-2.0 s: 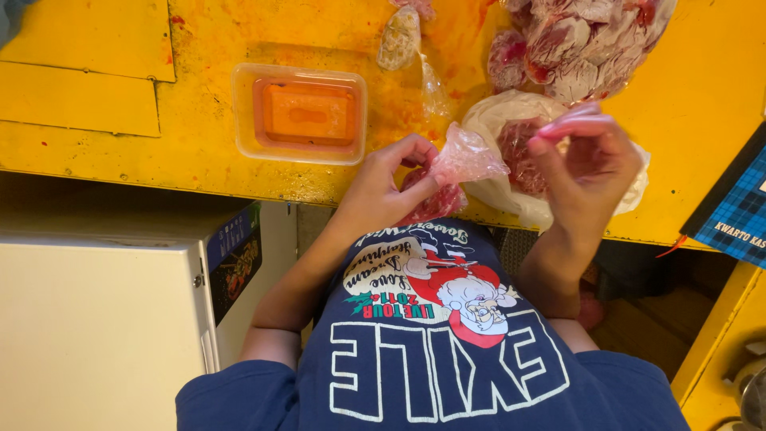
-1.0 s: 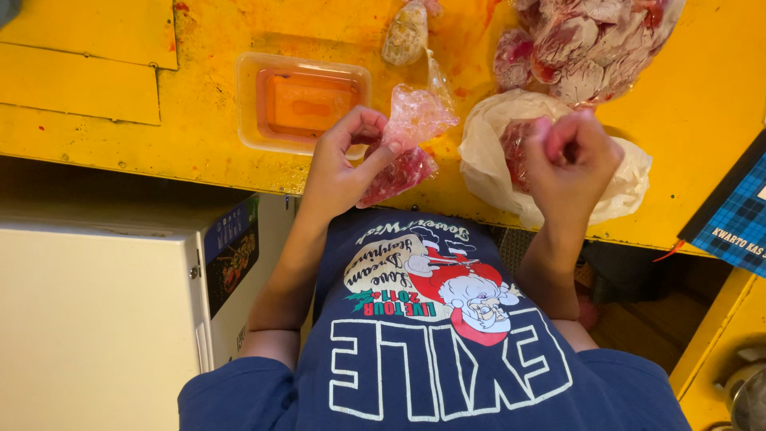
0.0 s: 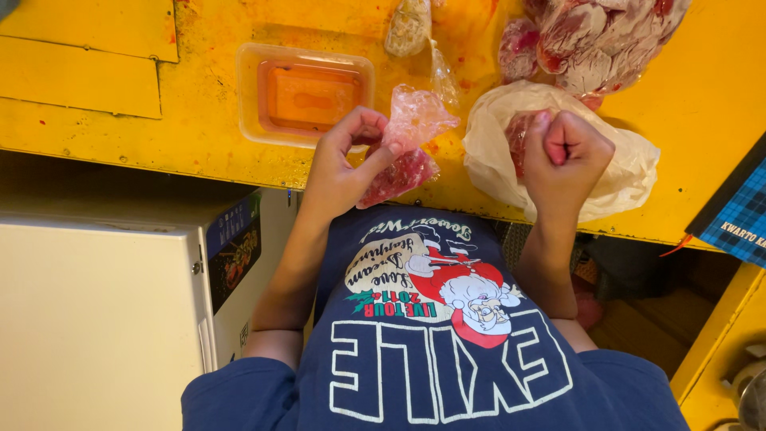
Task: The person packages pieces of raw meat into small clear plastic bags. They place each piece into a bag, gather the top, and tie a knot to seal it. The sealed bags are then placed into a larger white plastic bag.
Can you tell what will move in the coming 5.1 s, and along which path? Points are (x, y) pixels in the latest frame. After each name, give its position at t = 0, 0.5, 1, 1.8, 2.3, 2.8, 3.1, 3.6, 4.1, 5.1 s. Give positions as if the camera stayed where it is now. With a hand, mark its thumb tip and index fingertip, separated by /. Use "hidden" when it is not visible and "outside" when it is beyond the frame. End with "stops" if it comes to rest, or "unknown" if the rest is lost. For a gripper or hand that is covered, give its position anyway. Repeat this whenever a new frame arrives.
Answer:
small clear plastic bag of red meat: (401, 170) (418, 173) (410, 158) (455, 162) (457, 194) (467, 201) (448, 196) (428, 184) (426, 182) (444, 197)
left hand: (398, 147)/(388, 134) (414, 144)/(406, 132) (389, 113)/(387, 107) (443, 142)/(439, 146) (471, 183)/(460, 148) (476, 183)/(469, 162) (457, 178)/(448, 161) (435, 168)/(422, 151) (431, 166)/(421, 148) (454, 174)/(453, 172)
right hand: (528, 121)/(547, 147) (439, 173)/(446, 144) (429, 181)/(429, 174) (449, 159)/(469, 144) (471, 152)/(479, 130) (532, 116)/(540, 118) (584, 81)/(596, 77) (529, 105)/(553, 125) (529, 114)/(549, 128) (468, 165)/(475, 149)

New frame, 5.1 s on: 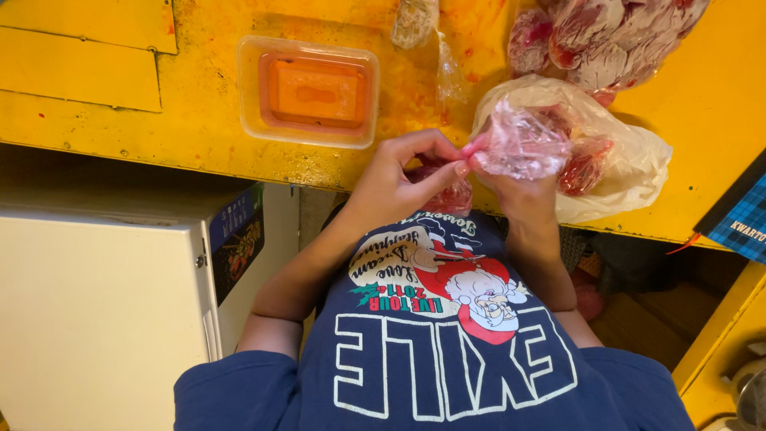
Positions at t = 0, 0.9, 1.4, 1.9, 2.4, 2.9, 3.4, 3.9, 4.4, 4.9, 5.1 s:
small clear plastic bag of red meat: (450, 192) (399, 170) (388, 147) (386, 146) (409, 133) (409, 141) (404, 134) (406, 133) (397, 134) (390, 131) (388, 128)
left hand: (461, 169)/(460, 166) (399, 141)/(395, 141) (367, 109)/(367, 102) (347, 107)/(346, 97) (386, 161)/(398, 124) (379, 164)/(396, 134) (383, 169)/(391, 126) (392, 173)/(388, 121) (383, 174)/(382, 126) (377, 168)/(375, 123) (374, 165)/(372, 120)
right hand: (475, 159)/(483, 143) (557, 102)/(575, 129) (496, 121)/(506, 117) (436, 134)/(437, 159) (470, 135)/(462, 158) (461, 138)/(457, 164) (457, 130)/(452, 151) (415, 153)/(451, 114) (432, 141)/(450, 123) (496, 114)/(489, 107) (488, 105)/(494, 105)

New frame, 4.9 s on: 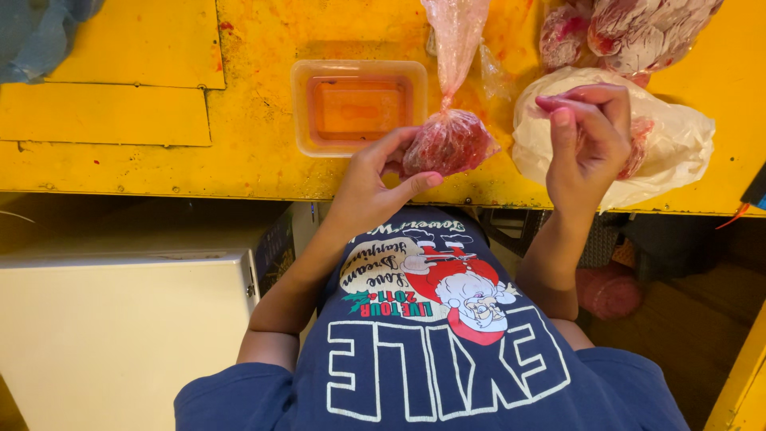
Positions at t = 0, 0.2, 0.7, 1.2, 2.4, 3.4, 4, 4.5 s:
left hand: (439, 179)/(432, 136) (436, 176)/(429, 134) (437, 181)/(431, 133) (442, 188)/(438, 139) (425, 160)/(429, 144) (439, 163)/(428, 139) (443, 166)/(432, 143) (451, 176)/(437, 143)
right hand: (555, 113)/(547, 108) (545, 105)/(552, 105) (514, 140)/(531, 121) (494, 141)/(502, 133) (452, 182)/(472, 148) (452, 165)/(479, 120) (455, 165)/(479, 107) (469, 158)/(502, 114)

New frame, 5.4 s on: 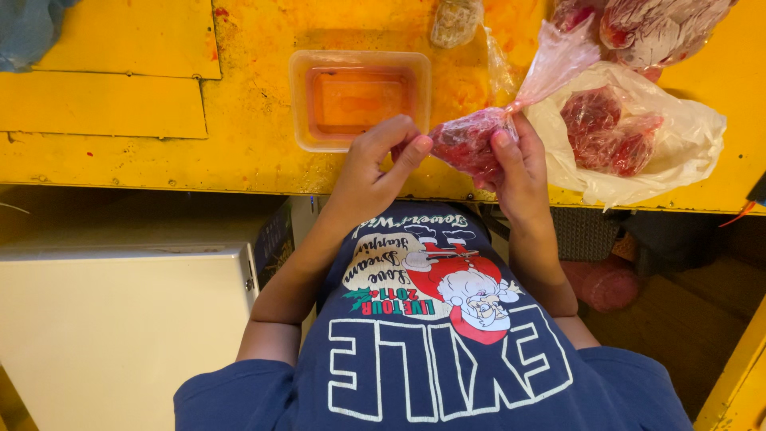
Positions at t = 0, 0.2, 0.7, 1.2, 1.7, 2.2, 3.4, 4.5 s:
small clear plastic bag of red meat: (475, 142) (475, 143) (478, 149) (474, 154) (459, 161) (469, 146) (449, 146) (454, 166)
left hand: (427, 144)/(415, 154) (427, 140)/(418, 144) (439, 161)/(431, 167) (440, 165)/(432, 178) (424, 171)/(420, 185) (452, 160)/(448, 145) (435, 155)/(428, 169) (422, 163)/(435, 167)
right hand: (502, 132)/(489, 111) (506, 134)/(493, 112) (513, 134)/(490, 116) (509, 134)/(477, 125) (497, 142)/(457, 138) (504, 134)/(480, 112) (506, 162)/(542, 126) (491, 174)/(471, 154)

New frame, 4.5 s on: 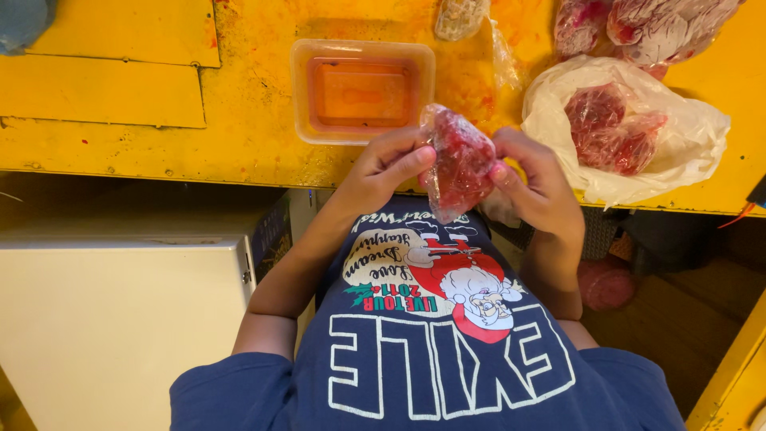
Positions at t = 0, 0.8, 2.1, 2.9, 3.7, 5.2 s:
small clear plastic bag of red meat: (457, 159) (474, 149) (469, 162) (455, 123) (451, 126) (454, 144)
left hand: (425, 156)/(439, 160) (439, 148)/(451, 161) (433, 127)/(431, 147) (439, 145)/(445, 109) (428, 136)/(443, 105) (417, 160)/(439, 127)
right hand: (495, 168)/(475, 148) (522, 159)/(495, 146) (532, 126)/(507, 146) (468, 187)/(482, 157) (440, 202)/(445, 163) (519, 162)/(520, 102)

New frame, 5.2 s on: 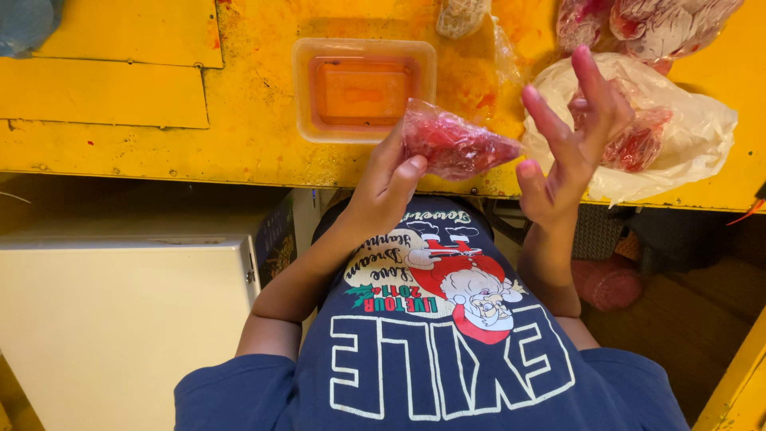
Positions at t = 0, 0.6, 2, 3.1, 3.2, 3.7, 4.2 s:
small clear plastic bag of red meat: (455, 142) (456, 134) (429, 109) (505, 145) (520, 147) (633, 172) (605, 163)
left hand: (418, 158)/(440, 125) (423, 158)/(433, 117) (407, 139)/(405, 94) (477, 182)/(494, 115) (479, 182)/(480, 121) (527, 68)/(549, 28) (542, 153)/(576, 75)
right hand: (520, 159)/(521, 98) (473, 202)/(470, 142) (553, 101)/(569, 127) (525, 119)/(500, 81) (544, 125)/(526, 84) (668, 164)/(685, 136) (636, 159)/(656, 121)

